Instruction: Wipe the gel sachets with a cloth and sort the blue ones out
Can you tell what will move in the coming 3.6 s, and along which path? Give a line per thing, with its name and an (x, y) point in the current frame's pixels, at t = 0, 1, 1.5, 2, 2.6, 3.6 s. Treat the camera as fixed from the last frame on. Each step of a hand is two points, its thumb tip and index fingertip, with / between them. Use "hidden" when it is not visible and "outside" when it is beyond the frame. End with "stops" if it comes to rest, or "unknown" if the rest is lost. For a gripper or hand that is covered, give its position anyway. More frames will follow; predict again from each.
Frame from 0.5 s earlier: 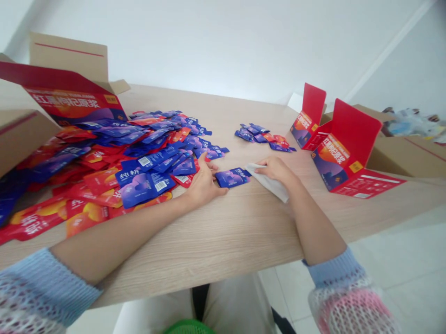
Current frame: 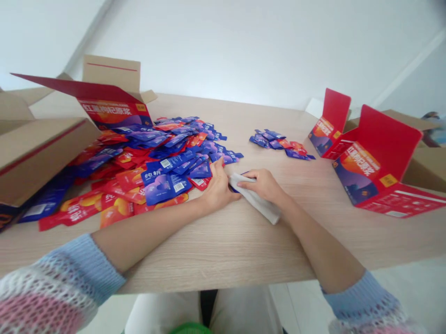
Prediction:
white cloth: (256, 199) (250, 196) (267, 192) (268, 182) (260, 198) (257, 185)
right hand: (238, 184)/(238, 181) (237, 178)/(238, 176) (254, 176)/(255, 173) (263, 163)/(268, 162) (245, 184)/(243, 182) (245, 176)/(245, 173)

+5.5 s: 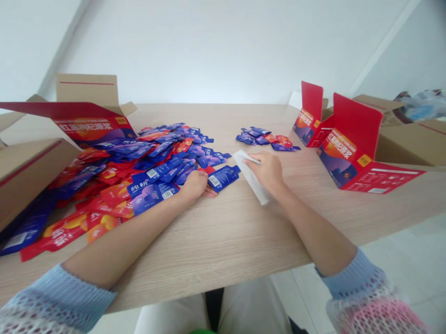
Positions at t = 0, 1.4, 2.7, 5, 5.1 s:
white cloth: (252, 178) (239, 191) (249, 190) (244, 187) (234, 196)
blue gel sachet: (223, 177) hidden (224, 182) (224, 182) (219, 186)
right hand: (245, 160)/(246, 156) (223, 180)/(220, 176) (235, 171)/(241, 165) (236, 169)/(233, 165) (224, 180)/(220, 176)

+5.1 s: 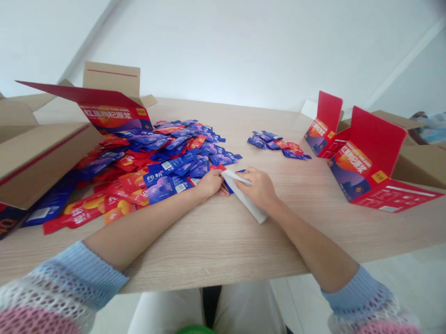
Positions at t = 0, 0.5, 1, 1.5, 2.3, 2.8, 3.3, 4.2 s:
white cloth: (245, 197) (260, 187) (253, 195) (252, 201) (259, 189) (259, 200) (283, 190) (278, 203)
blue gel sachet: (229, 186) (236, 179) (232, 182) (231, 179) (236, 184) (232, 187) (241, 185) (240, 187)
left hand: (224, 181)/(231, 183) (224, 181)/(230, 185) (225, 180)/(229, 183) (226, 181)/(230, 183) (224, 180)/(227, 185) (226, 180)/(226, 186) (224, 180)/(227, 188) (225, 184)/(229, 191)
right hand: (236, 180)/(232, 176) (252, 173)/(255, 175) (243, 176)/(243, 176) (236, 191)/(233, 190) (248, 172)/(246, 169) (245, 186)/(247, 187) (273, 174)/(271, 168) (261, 186)/(261, 185)

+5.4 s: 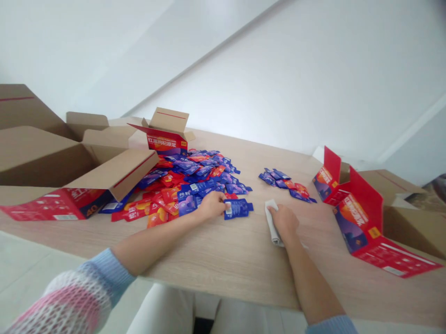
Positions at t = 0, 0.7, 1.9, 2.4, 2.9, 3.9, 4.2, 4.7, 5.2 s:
white cloth: (273, 224) (275, 226) (269, 216) (290, 209) (288, 211) (284, 213) (273, 219) (263, 223) (260, 221)
blue gel sachet: (267, 178) (267, 178) (268, 175) (276, 188) (262, 211) (264, 220) (255, 217) (248, 216) (247, 217)
left hand: (229, 205)/(227, 207) (184, 163)/(184, 166) (276, 182)/(273, 176) (260, 187)/(272, 184) (240, 204)/(250, 212) (254, 223)/(267, 216) (247, 218)/(261, 208) (248, 227)/(255, 208) (244, 230)/(254, 195)
right hand: (271, 205)/(276, 210) (273, 207)/(278, 209) (272, 196)/(274, 200) (305, 194)/(303, 197) (300, 193)/(299, 197) (283, 192)/(290, 193) (265, 200)/(271, 198) (254, 205)/(259, 199) (250, 208)/(251, 205)

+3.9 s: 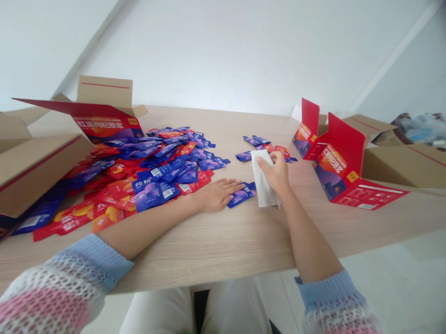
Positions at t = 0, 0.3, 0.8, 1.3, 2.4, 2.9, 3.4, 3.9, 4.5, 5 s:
white cloth: (263, 181) (252, 190) (241, 197) (239, 194) (245, 206) (256, 192) (238, 204) (259, 188) (240, 196) (246, 192)
blue gel sachet: (240, 194) (231, 192) (224, 193) (224, 194) (225, 187) (227, 191) (225, 193) (226, 192) (223, 198) (226, 194)
left hand: (232, 198)/(245, 187) (224, 195)/(238, 181) (225, 205)/(231, 182) (222, 209)/(229, 169) (226, 210)/(226, 167) (222, 208)/(225, 180) (216, 210)/(223, 184) (216, 208)/(224, 182) (223, 209)/(219, 165) (220, 206)/(227, 170)
right hand: (259, 158)/(267, 157) (241, 172)/(248, 168) (228, 180)/(234, 171) (227, 184)/(228, 180) (229, 203)/(226, 206) (246, 181)/(245, 178) (224, 198)/(222, 197) (250, 177)/(255, 170) (229, 185)/(230, 178) (236, 182)/(239, 178)

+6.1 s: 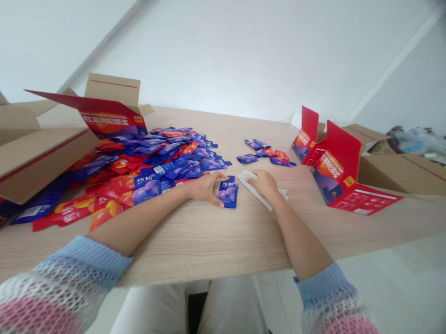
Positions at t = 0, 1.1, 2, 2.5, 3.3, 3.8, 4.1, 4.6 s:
white cloth: (255, 189) (256, 189) (242, 193) (243, 187) (262, 186) (234, 197) (241, 188) (245, 184)
left hand: (222, 208)/(228, 179) (222, 208)/(225, 179) (223, 206)/(223, 165) (222, 207)/(224, 166) unknown
right hand: (246, 179)/(249, 176) (243, 179)/(245, 176) (233, 186)/(233, 183) (235, 175)/(235, 171) (255, 173)/(259, 171) (222, 193)/(223, 188) (231, 180)/(235, 177) (237, 175)/(239, 170)

